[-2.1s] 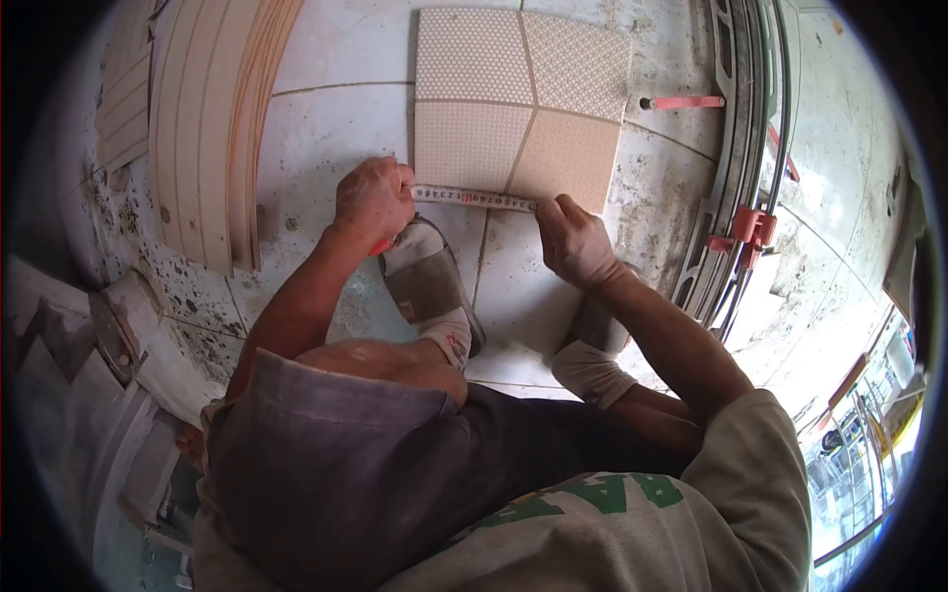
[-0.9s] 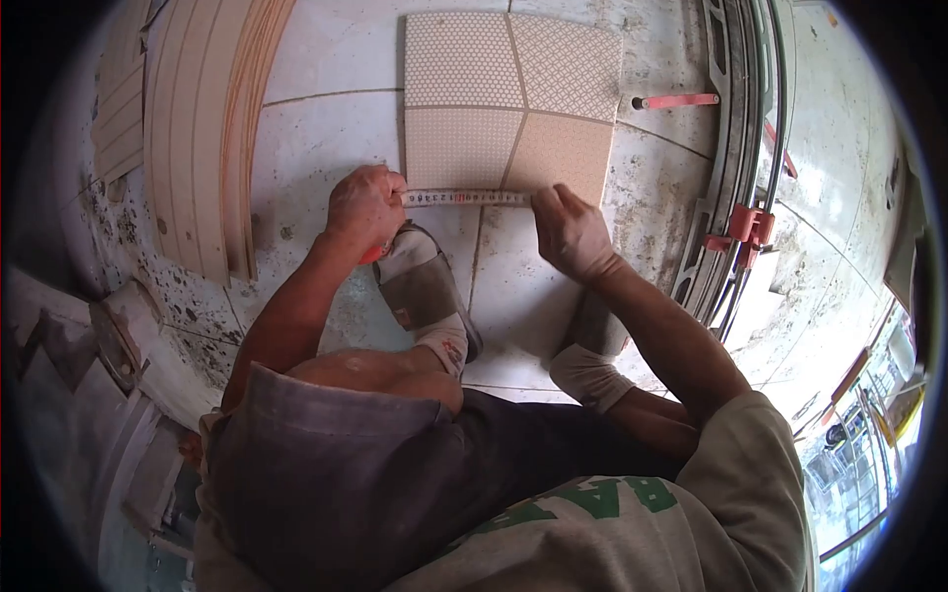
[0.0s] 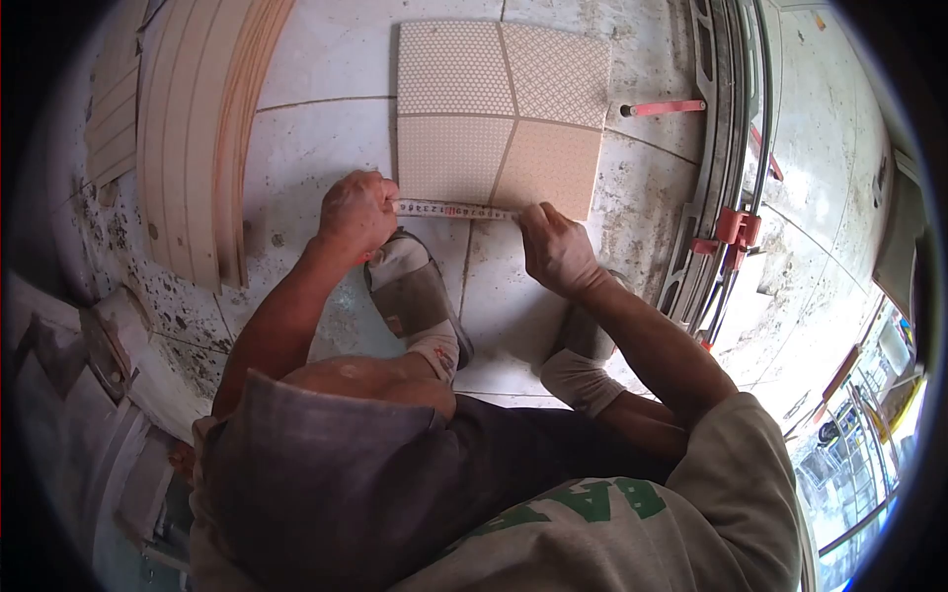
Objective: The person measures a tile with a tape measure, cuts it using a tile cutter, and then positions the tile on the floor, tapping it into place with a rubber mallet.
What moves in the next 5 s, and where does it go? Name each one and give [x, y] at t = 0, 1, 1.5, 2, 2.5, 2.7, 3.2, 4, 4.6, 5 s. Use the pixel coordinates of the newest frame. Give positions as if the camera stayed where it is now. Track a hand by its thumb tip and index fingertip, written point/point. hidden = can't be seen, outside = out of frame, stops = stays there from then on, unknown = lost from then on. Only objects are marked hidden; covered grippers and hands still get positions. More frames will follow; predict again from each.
red tape measure: [369, 255] [400, 211] [332, 152] [341, 74] [339, 73] [344, 74] stops
left hand: [390, 201]/[388, 199] [388, 203]/[389, 203] [377, 99]/[372, 103] [386, 35]/[379, 39] [385, 32]/[383, 32] [389, 32]/[385, 31] stops
right hand: [533, 226]/[531, 220] [528, 237]/[532, 233] [538, 84]/[543, 85] [540, 43]/[547, 38] [537, 48]/[541, 41] [537, 47]/[542, 43] [536, 44]/[540, 40] [537, 41]/[539, 39] [520, 33]/[540, 36] [520, 37]/[539, 42]

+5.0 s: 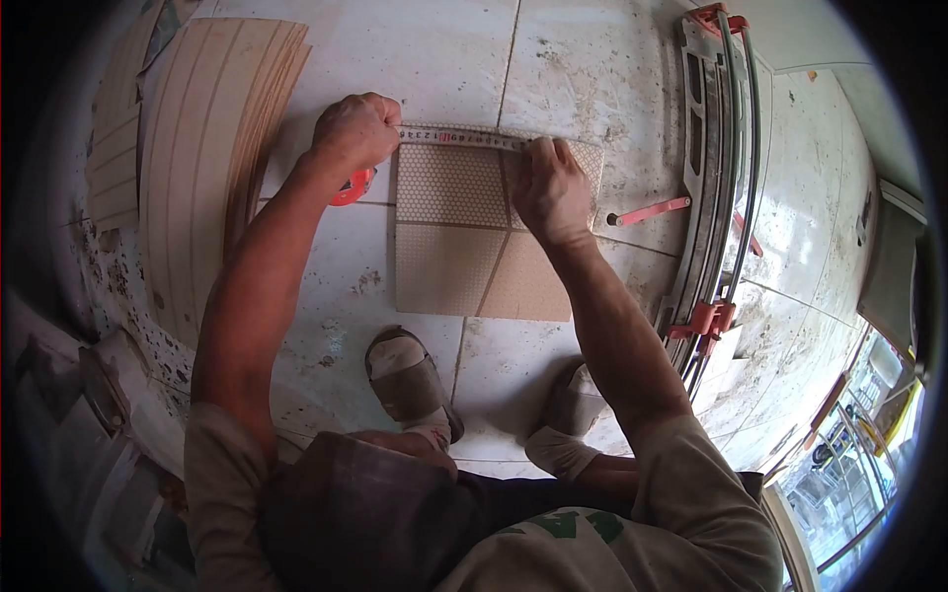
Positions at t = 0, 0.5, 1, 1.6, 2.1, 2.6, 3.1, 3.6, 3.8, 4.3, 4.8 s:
left hand: [394, 132]/[386, 130] [391, 131]/[386, 131] [380, 135]/[385, 135] [390, 132]/[386, 130] [389, 127]/[385, 126] [366, 135]/[363, 135] [387, 156]/[384, 156] [393, 144]/[383, 145] [391, 137]/[383, 137] stops
right hand: [515, 152]/[534, 156] [514, 140]/[535, 143] [515, 142]/[533, 145] [522, 149]/[530, 154] [549, 105]/[554, 102] [605, 188]/[610, 186] [539, 166]/[545, 146] [528, 160]/[532, 150] [518, 154]/[535, 151] [518, 163]/[536, 160] [510, 145]/[530, 142]

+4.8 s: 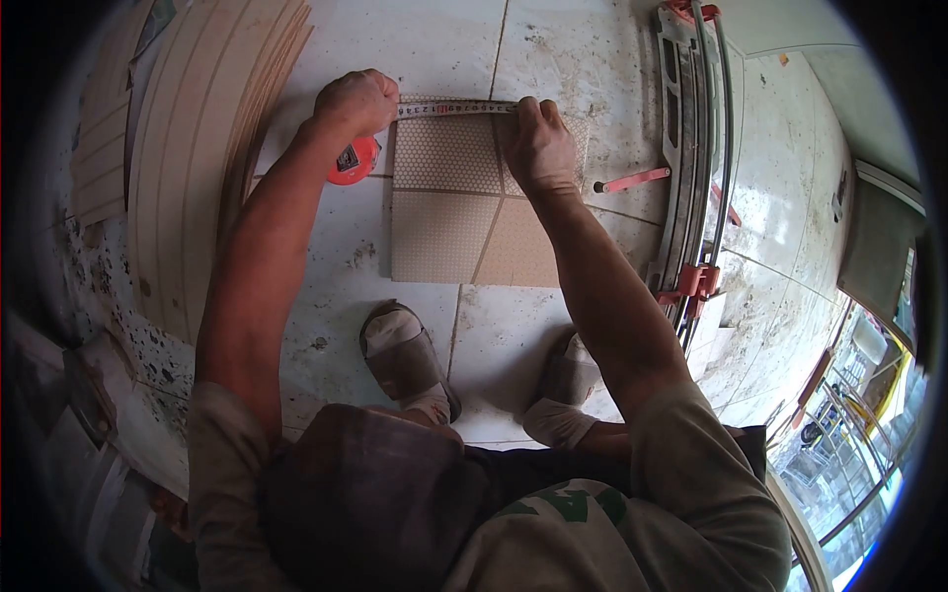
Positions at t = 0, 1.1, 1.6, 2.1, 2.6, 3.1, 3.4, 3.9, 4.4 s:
red tape measure: [351, 158] [352, 160] [348, 182] stops
beige patterned tile: [484, 191] [484, 191] [493, 194] [473, 194] [566, 158] [574, 89] [617, 99] [661, 107] [662, 104]
left hand: [391, 110]/[384, 110] [347, 103]/[335, 94] [402, 249]/[366, 241] [407, 208]/[387, 217] [510, 154]/[496, 159] [569, 69]/[552, 78] [615, 83]/[602, 92] [647, 90]/[629, 95] [655, 102]/[637, 96]
right hand: [503, 117]/[522, 114] [601, 273]/[606, 267] [582, 257]/[584, 253] [589, 254]/[587, 245] [696, 233]/[679, 227] [766, 252]/[753, 240] [748, 219]/[737, 211] [733, 188]/[728, 179] [732, 182]/[727, 175]

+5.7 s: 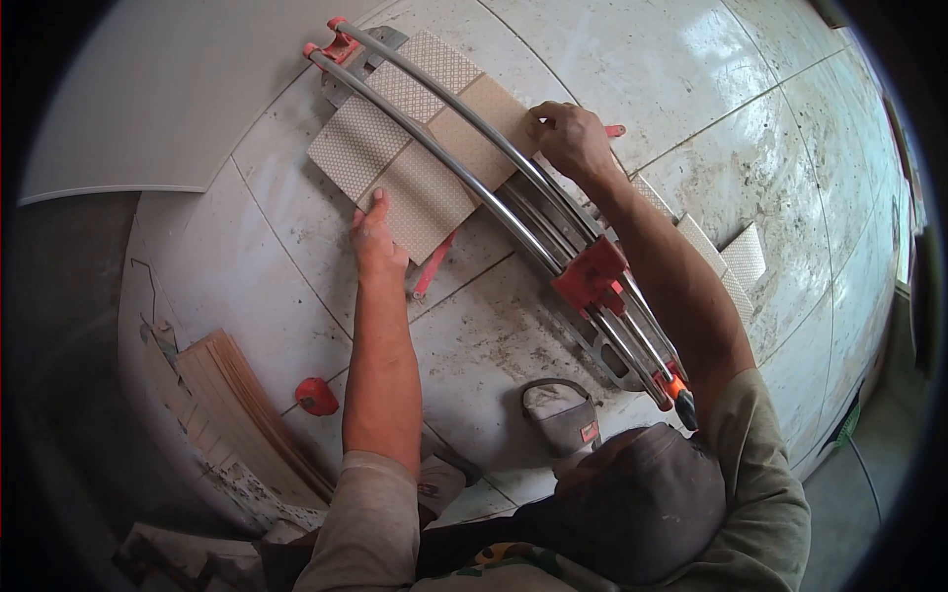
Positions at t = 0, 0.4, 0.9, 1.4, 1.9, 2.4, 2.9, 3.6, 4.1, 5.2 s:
tile cutter's red slider with orange and black handle: [591, 277] [591, 277] [591, 277] [591, 277] [592, 272] [591, 269] [523, 201] [492, 176] [487, 171] [483, 168]
right hand: [538, 126]/[532, 120] [537, 130]/[532, 129] [534, 135]/[534, 132] [637, 199]/[643, 171] [684, 402]/[698, 378] [671, 408]/[681, 399] [651, 358]/[659, 359] [629, 323]/[644, 330] [625, 320]/[639, 326] [620, 316]/[634, 322]

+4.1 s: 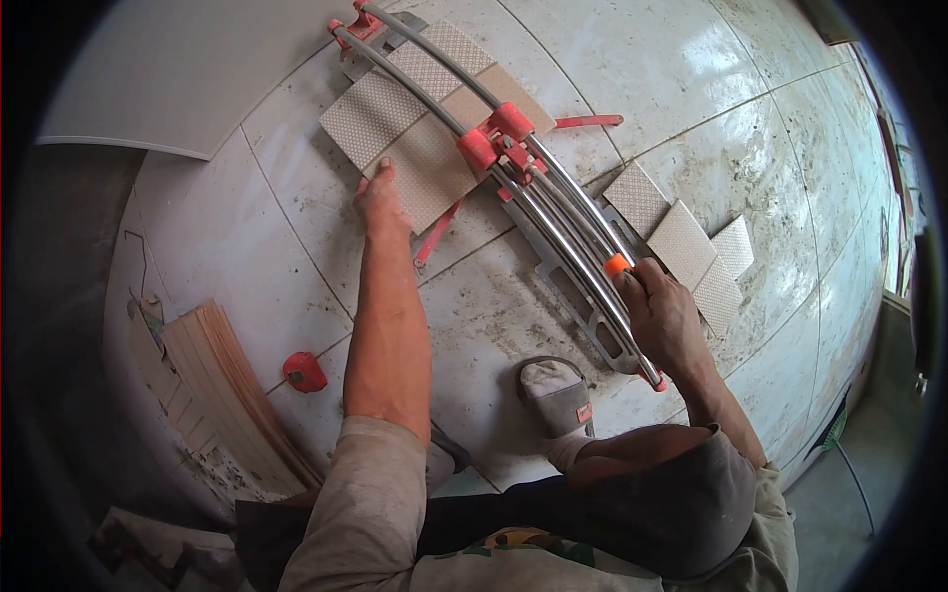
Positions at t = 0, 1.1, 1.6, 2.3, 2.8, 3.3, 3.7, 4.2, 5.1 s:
tile cutter's red slider with orange and black handle: [498, 141] [495, 137] [493, 136] [493, 134] [493, 134] [417, 65] [343, 22] [322, 25] [343, 20]
right hand: [625, 280]/[638, 289] [621, 277]/[633, 287] [618, 275]/[631, 283] [613, 278]/[630, 282] [611, 280]/[628, 282] [533, 182]/[561, 196] [441, 96]/[473, 115] [421, 50]/[449, 67] [447, 105]/[470, 108]

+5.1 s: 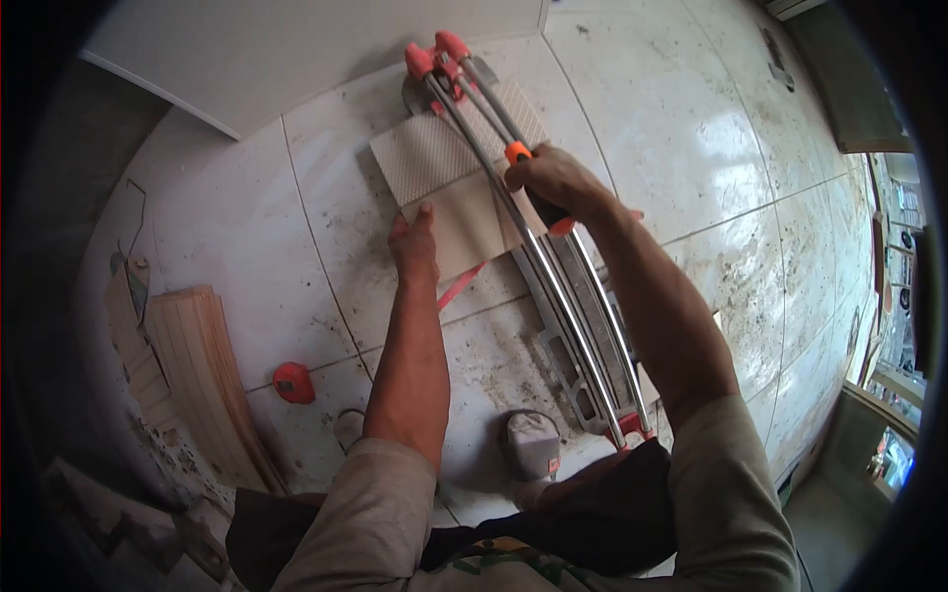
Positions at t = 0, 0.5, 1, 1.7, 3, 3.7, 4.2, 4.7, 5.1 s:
beige patterned tile: [467, 178] [441, 203] [359, 246] [357, 241] [381, 228] hidden hidden hidden hidden
tile cutter's red slider with orange and black handle: [438, 59] [440, 67] [536, 220] [557, 248] [557, 248] [557, 248] [557, 248] hidden hidden
narrow beige tile strip: hidden hidden [519, 157] [519, 157] [674, 321] [671, 321] [671, 321] hidden hidden
left hand: [430, 205]/[424, 198] [407, 223]/[403, 215] [332, 271]/[331, 260] [324, 265]/[327, 254] [321, 251]/[334, 244] unknown
right hand: [514, 182]/[528, 186] [528, 179]/[540, 182] [606, 370]/[623, 364] [593, 209]/[605, 220] [689, 327]/[696, 337] unknown

